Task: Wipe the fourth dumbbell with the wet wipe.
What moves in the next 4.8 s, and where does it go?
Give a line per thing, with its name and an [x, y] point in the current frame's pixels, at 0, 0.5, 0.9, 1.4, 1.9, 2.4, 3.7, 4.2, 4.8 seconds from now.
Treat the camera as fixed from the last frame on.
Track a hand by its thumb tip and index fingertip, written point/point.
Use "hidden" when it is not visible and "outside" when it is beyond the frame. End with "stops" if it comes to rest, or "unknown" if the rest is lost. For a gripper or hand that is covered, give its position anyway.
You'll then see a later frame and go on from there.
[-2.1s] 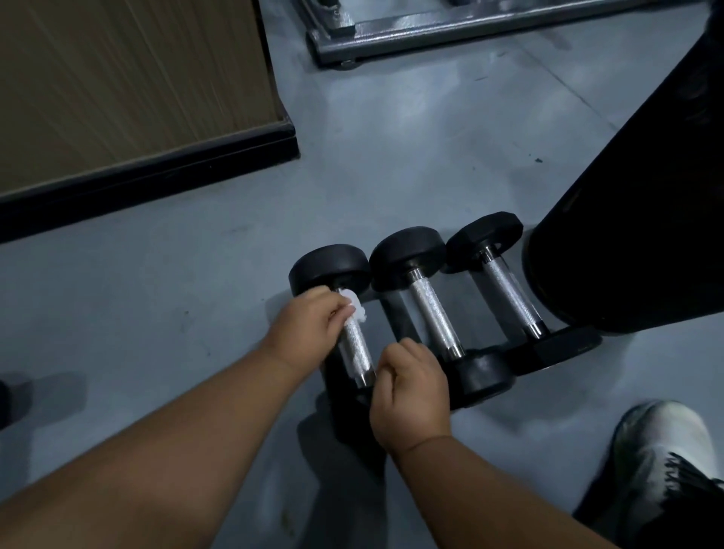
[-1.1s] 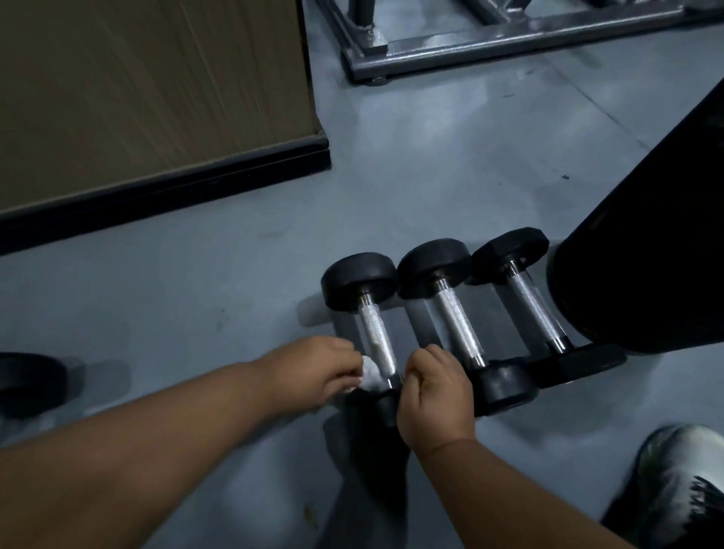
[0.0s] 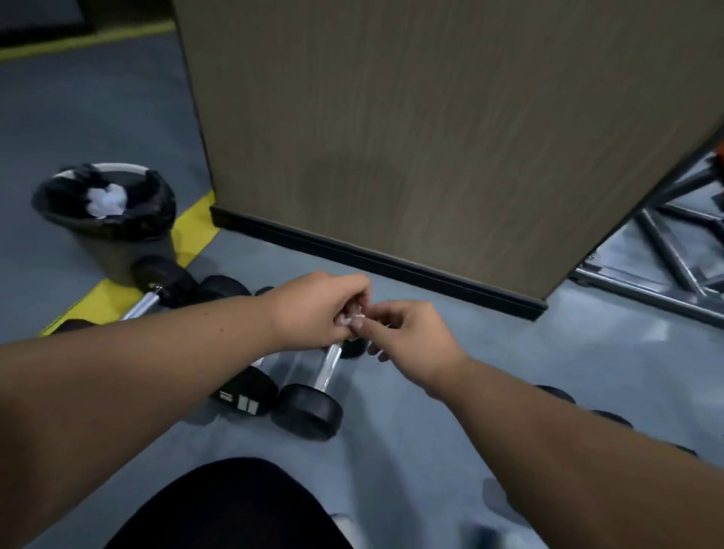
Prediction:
white wet wipe: [348, 320] [310, 331] [318, 362] [320, 370] [322, 358] [325, 361] [328, 350] [314, 382] [326, 362]
left hand: [355, 325]/[362, 310] [316, 326]/[303, 302] [315, 405]/[292, 374] [338, 414]/[298, 382] [336, 419]/[299, 387] stops
right hand: [356, 324]/[355, 324] [322, 317]/[325, 319] [321, 370]/[320, 371] [319, 389]/[311, 385] [323, 364]/[315, 363] [325, 378]/[313, 371] [329, 355]/[324, 351] [321, 394]/[311, 390] [324, 378]/[316, 370]

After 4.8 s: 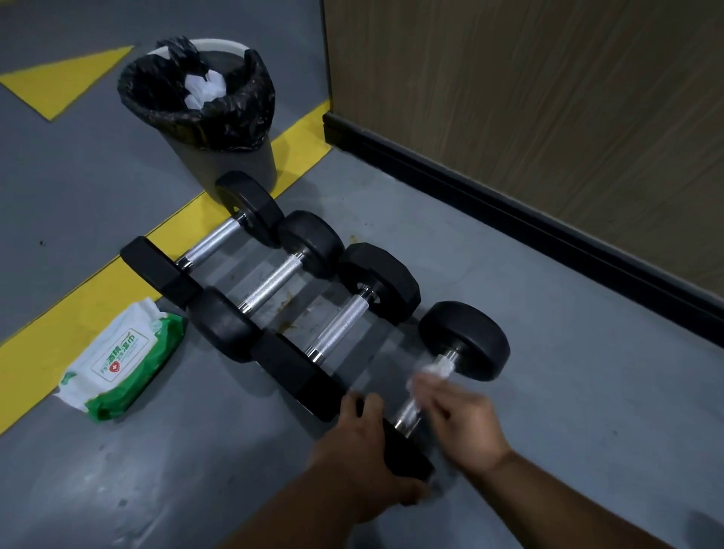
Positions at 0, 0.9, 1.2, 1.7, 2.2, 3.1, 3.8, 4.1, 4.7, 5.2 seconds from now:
white wet wipe: [425, 377] [437, 358] [413, 394] [435, 373] [416, 400] [460, 378] [462, 375] [459, 376] [433, 420] [465, 378]
round black dumbbell with chrome handle: [427, 394] [428, 396] [429, 395] [434, 399] [436, 397] [452, 413] [455, 415] [455, 418] [457, 413] [456, 419]
left hand: [423, 498]/[383, 410] [432, 497]/[387, 415] [433, 496]/[389, 416] [439, 501]/[394, 420] [445, 497]/[400, 423] [453, 529]/[408, 424] [457, 532]/[409, 424] [458, 532]/[408, 425] [460, 531]/[409, 430] [463, 534]/[413, 433]
right hand: [417, 399]/[408, 384] [433, 373]/[427, 362] [416, 404]/[407, 392] [428, 390]/[421, 378] [413, 423]/[403, 412] [454, 396]/[448, 383] [461, 386]/[455, 375] [457, 391]/[451, 381] [437, 435]/[426, 424] [458, 395]/[452, 385]

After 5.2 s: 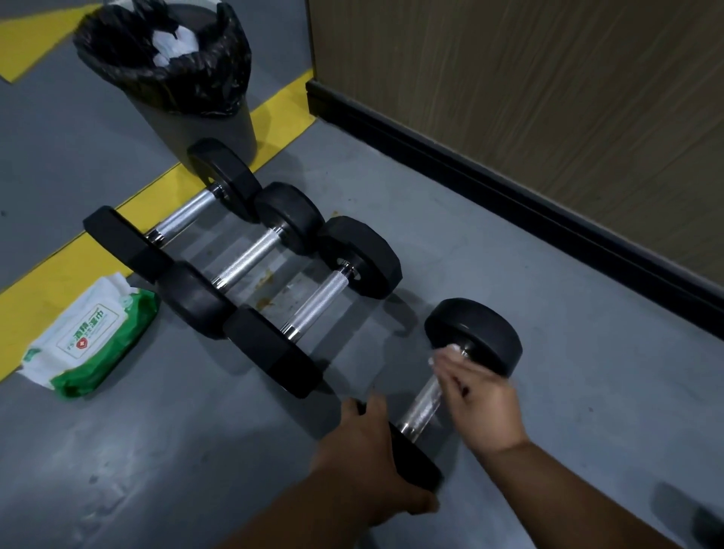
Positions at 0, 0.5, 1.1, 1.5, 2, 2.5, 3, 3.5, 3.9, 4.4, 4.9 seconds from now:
white wet wipe: [443, 354] [407, 400] [424, 385] [411, 404] [436, 379] [447, 379] [428, 408] [460, 369] [472, 378] [451, 437] [476, 399]
round black dumbbell with chrome handle: [432, 395] [434, 391] [435, 394] [437, 395] [439, 401] [445, 406] [450, 405] [457, 415] [468, 424] [474, 431] [479, 434]
left hand: [435, 506]/[390, 409] [434, 504]/[391, 409] [439, 507]/[394, 417] [442, 506]/[399, 417] [449, 510]/[402, 416] [456, 512]/[410, 421] [464, 513]/[418, 430] [457, 535]/[412, 442] outside/[430, 453] [485, 538]/[435, 457] outside/[436, 468]
right hand: [435, 371]/[431, 362] [408, 422]/[399, 413] [421, 401]/[412, 391] [415, 417]/[405, 408] [435, 388]/[427, 378] [440, 395]/[433, 383] [423, 433]/[412, 424] [459, 379]/[453, 369] [470, 391]/[466, 380] [440, 456]/[426, 441] [477, 414]/[467, 400]

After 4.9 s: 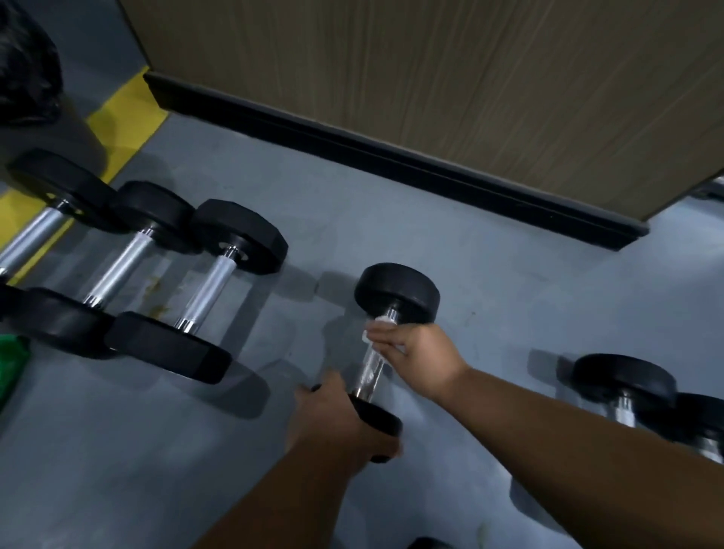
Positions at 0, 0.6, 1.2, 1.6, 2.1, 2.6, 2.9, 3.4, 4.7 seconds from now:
white wet wipe: [373, 331] [364, 357] [377, 347] [374, 355] [371, 371] [379, 336] [387, 344] [403, 376] [382, 367]
round black dumbbell with chrome handle: [376, 355] [377, 353] [386, 354] [386, 355] [387, 353] [388, 354] [391, 356] [393, 356] [401, 359]
left hand: [397, 447]/[348, 396] [404, 441]/[346, 388] [406, 451]/[381, 400] [407, 452]/[384, 402] [366, 461]/[394, 426] [384, 459]/[388, 388] [385, 416]/[375, 348] [373, 431]/[375, 367] [392, 465]/[400, 408]
right hand: [375, 341]/[368, 334] [365, 369]/[354, 361] [384, 363]/[375, 348] [381, 369]/[368, 360] [384, 390]/[371, 374] [384, 340]/[375, 326] [382, 343]/[382, 344] [393, 365]/[393, 362] [384, 387]/[374, 379]

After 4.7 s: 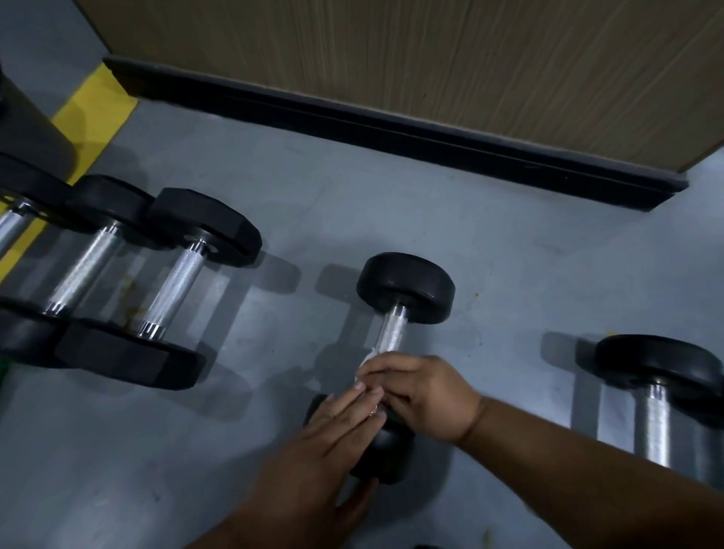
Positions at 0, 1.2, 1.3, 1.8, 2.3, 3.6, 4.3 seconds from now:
white wet wipe: [366, 364] [392, 375] [407, 331] [412, 331] [396, 383] [403, 361] [396, 393]
round black dumbbell with chrome handle: [386, 355] [409, 367] [410, 367] stops
left hand: [377, 477]/[384, 412] [407, 496]/[382, 404] [407, 505]/[383, 402] [419, 487]/[386, 405] [428, 499]/[411, 395] [433, 507]/[406, 435] [435, 488]/[411, 392]
right hand: [370, 388]/[359, 378] [399, 386]/[391, 377] [412, 346]/[405, 336] [418, 348]/[411, 340] [402, 392]/[393, 387] [410, 369]/[401, 359] [408, 408]/[400, 401]

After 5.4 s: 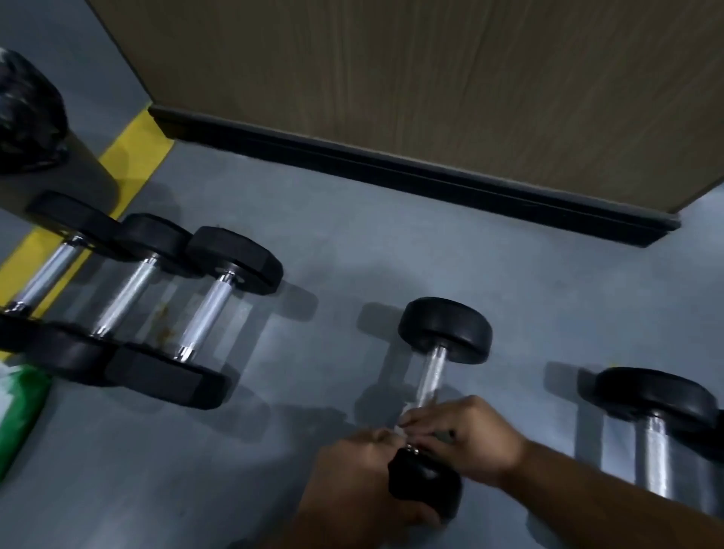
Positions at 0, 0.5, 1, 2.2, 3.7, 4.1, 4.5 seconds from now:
white wet wipe: [405, 419] [412, 367] [410, 391] [406, 419] [420, 409] [425, 405] [427, 405]
round black dumbbell with chrome handle: [427, 396] [423, 396] [423, 396] [425, 397] [436, 402] [439, 403] [441, 399]
left hand: [436, 521]/[415, 457] [413, 528]/[388, 473] [430, 519]/[392, 470] [440, 528]/[421, 461] [463, 544]/[429, 474] outside/[420, 488] outside/[428, 486]
right hand: [410, 432]/[401, 427] [413, 383]/[408, 380] [408, 409]/[403, 401] [418, 436]/[411, 430] [427, 422]/[421, 415] [432, 424]/[424, 413] [432, 418]/[424, 411]

